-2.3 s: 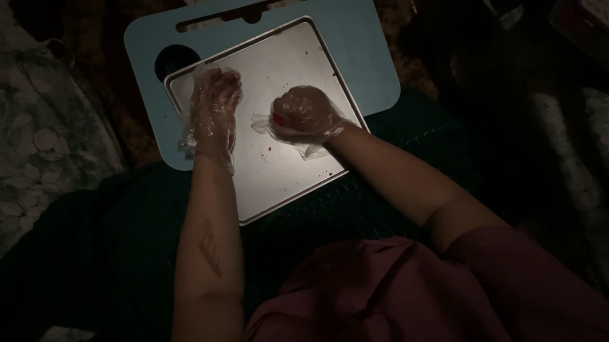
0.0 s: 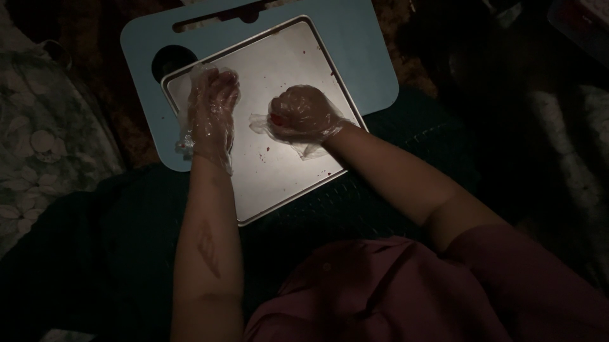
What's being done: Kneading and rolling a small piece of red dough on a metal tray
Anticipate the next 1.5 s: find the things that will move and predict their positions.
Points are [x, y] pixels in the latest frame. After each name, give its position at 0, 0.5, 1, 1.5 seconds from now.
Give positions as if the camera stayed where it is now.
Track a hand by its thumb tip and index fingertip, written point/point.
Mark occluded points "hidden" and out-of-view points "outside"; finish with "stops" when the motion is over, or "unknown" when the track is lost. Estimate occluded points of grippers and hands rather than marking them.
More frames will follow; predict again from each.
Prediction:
right hand: [291, 102]/[264, 114] [299, 93]/[283, 97] [288, 103]/[264, 114] [290, 102]/[262, 117]

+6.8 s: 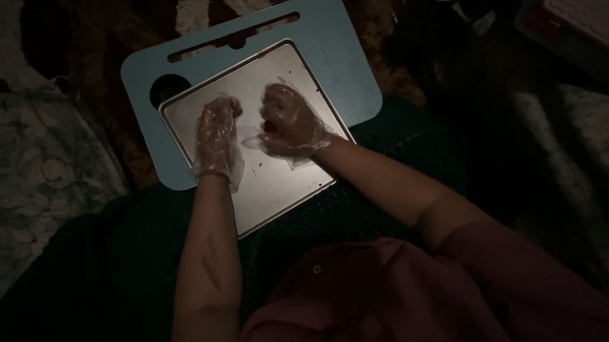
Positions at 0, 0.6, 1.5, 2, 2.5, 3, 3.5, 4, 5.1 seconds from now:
right hand: [256, 139]/[263, 119] [266, 125]/[264, 117] [263, 128]/[262, 116] stops

